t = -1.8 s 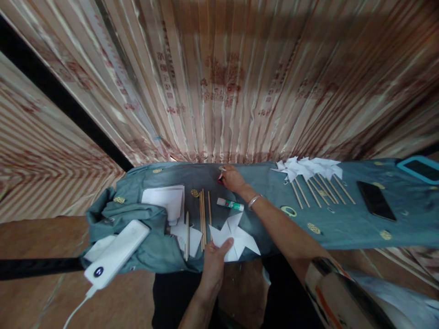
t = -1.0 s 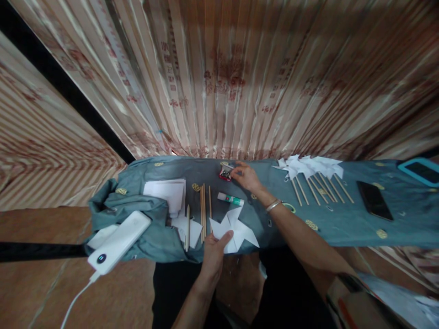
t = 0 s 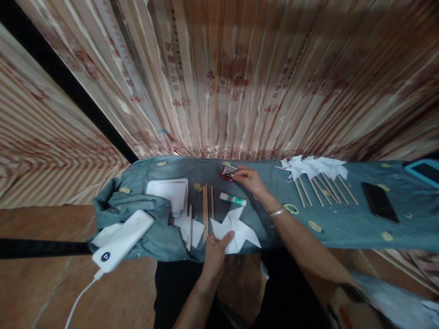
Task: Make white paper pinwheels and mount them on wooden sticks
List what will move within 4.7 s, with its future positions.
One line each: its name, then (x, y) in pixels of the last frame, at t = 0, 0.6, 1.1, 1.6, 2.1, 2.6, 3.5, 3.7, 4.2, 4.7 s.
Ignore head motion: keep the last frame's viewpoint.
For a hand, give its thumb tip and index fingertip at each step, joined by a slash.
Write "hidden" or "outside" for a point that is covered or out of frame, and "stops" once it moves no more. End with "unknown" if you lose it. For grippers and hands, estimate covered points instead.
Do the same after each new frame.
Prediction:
white paper pinwheel: (235, 232) (240, 222) (241, 219) (256, 220) (258, 221) (258, 222) (257, 223) (257, 224) (256, 226) (257, 229)
left hand: (235, 230)/(233, 228) (243, 224)/(237, 222) (244, 221)/(238, 220) (260, 223)/(254, 222) (265, 226)/(258, 224) (266, 228)/(258, 224) (262, 229)/(257, 224) (261, 231)/(257, 225) (263, 234)/(256, 228) (265, 235)/(255, 230)
right hand: (234, 176)/(231, 178) (259, 220)/(257, 222) (264, 216)/(262, 218) (264, 228)/(263, 232) (267, 228)/(267, 231) (268, 229)/(267, 232) (268, 231)/(267, 233) (267, 231)/(267, 234) (265, 233)/(265, 233) (263, 235)/(260, 200)

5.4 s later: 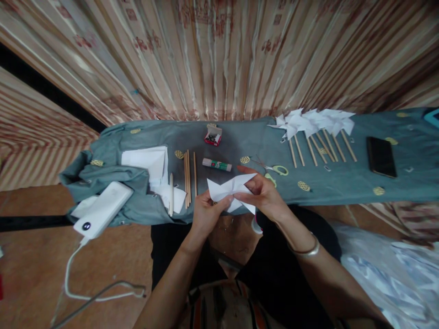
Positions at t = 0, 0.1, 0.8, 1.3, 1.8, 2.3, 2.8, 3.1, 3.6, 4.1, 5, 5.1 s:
white paper pinwheel: (232, 194) (232, 194) (231, 195) (230, 193) (229, 193) (228, 183) (234, 176) (239, 177) (245, 189) (257, 197) (272, 196) (272, 196)
wooden stick: (195, 177) (195, 177) (195, 177) (195, 177) (195, 177) (195, 177) (194, 178) (190, 172) (221, 175) (239, 189) (251, 192) (251, 192)
left hand: (233, 197)/(229, 190) (233, 196)/(229, 191) (231, 196)/(227, 192) (231, 195)/(228, 192) (231, 195)/(227, 191) (216, 186)/(214, 178) (193, 174)/(194, 164) (188, 173)/(189, 162) (222, 178)/(225, 176) (236, 194)/(240, 190) (241, 200)/(240, 205) (241, 200)/(241, 203)
right hand: (235, 197)/(236, 170) (235, 195)/(236, 170) (234, 195)/(235, 173) (232, 196)/(234, 176) (230, 196)/(232, 177) (230, 185)/(232, 171) (237, 177)/(237, 164) (242, 177)/(242, 164) (248, 194)/(252, 171) (265, 201)/(280, 168) (275, 201)/(293, 167) (274, 201)/(291, 166)

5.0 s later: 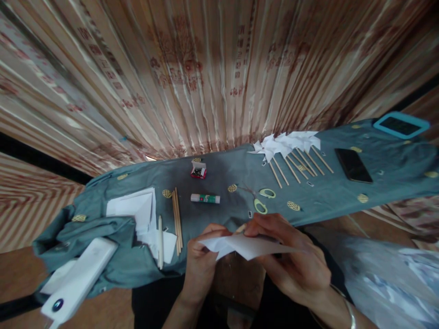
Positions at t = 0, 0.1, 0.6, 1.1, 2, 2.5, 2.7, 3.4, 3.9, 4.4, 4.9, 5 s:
white paper pinwheel: (250, 246) (250, 246) (250, 244) (220, 230) (221, 237) stops
wooden stick: (239, 230) (239, 230) (239, 231) (231, 254) (219, 291) (221, 291) (221, 290) (222, 288) (222, 287) (222, 288) (220, 289) (219, 293)
left hand: (231, 243)/(231, 248) (230, 242)/(231, 246) (231, 243)/(231, 244) (217, 252)/(216, 254) (226, 263)/(223, 254) (228, 262)/(225, 255) (228, 262)/(225, 255) (229, 260)/(224, 255) (229, 260)/(225, 254) (229, 259)/(225, 255) (227, 273)/(224, 263) (226, 276)/(223, 265)
right hand: (258, 246)/(259, 218) (257, 245)/(257, 217) (254, 244)/(254, 215) (221, 234)/(221, 219) (222, 241)/(218, 232) stops

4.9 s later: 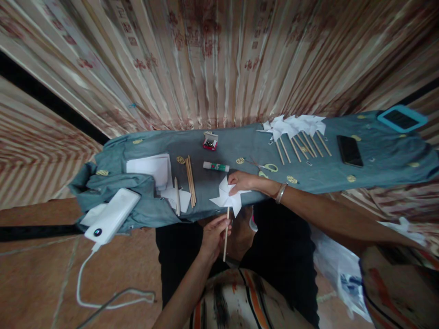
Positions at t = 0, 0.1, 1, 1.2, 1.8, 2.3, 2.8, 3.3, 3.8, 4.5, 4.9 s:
white paper pinwheel: (228, 196) (228, 196) (221, 179) (221, 159) (226, 162) (225, 161) (226, 161) (222, 161) stops
wooden stick: (226, 230) (226, 232) (218, 219) (219, 195) (223, 195) (224, 194) stops
small metal thumbtack: hidden hidden (222, 179) (221, 159) (226, 162) (225, 161) (226, 161) (223, 161) stops
left hand: (233, 220)/(229, 215) (232, 221)/(228, 216) (225, 210)/(221, 204) (226, 186)/(220, 183) stops
right hand: (228, 197)/(228, 188) (228, 197)/(229, 188) (243, 173)/(237, 173) (245, 156)/(232, 161) (235, 167)/(234, 166) (233, 171)/(232, 180) (238, 158)/(236, 161) (231, 167)/(235, 175) (244, 156)/(244, 164) (237, 159)/(237, 163) (233, 168)/(234, 171)

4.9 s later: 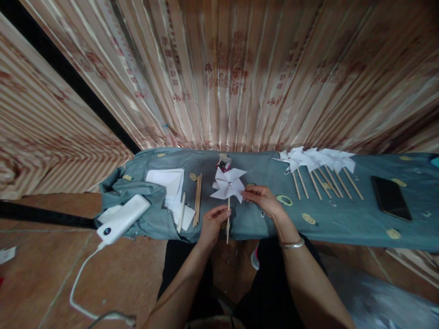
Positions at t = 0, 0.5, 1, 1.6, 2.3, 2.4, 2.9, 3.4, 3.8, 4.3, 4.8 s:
right hand: (240, 193)/(242, 197) (233, 199)/(236, 204) (238, 198)/(240, 205) (249, 183)/(248, 185) (244, 191)/(245, 195) (242, 192)/(244, 196) (236, 199)/(238, 204) (234, 200)/(236, 207) (247, 183)/(245, 178) (238, 192)/(238, 187) (235, 194)/(235, 191)

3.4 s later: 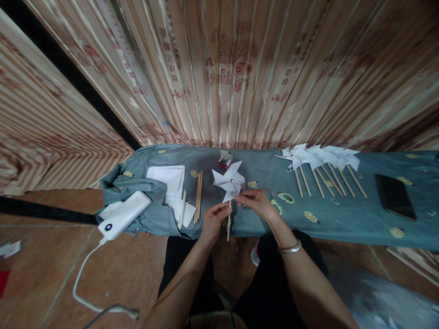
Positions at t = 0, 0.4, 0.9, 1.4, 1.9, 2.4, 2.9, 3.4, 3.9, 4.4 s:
right hand: (235, 197)/(237, 204) (248, 180)/(247, 175) (239, 189)/(239, 184) (236, 191)/(236, 188) (236, 193)/(236, 197) (228, 202)/(233, 207) (259, 182)/(257, 184) (249, 184)/(250, 187) (244, 190)/(245, 194) (236, 197)/(239, 200)

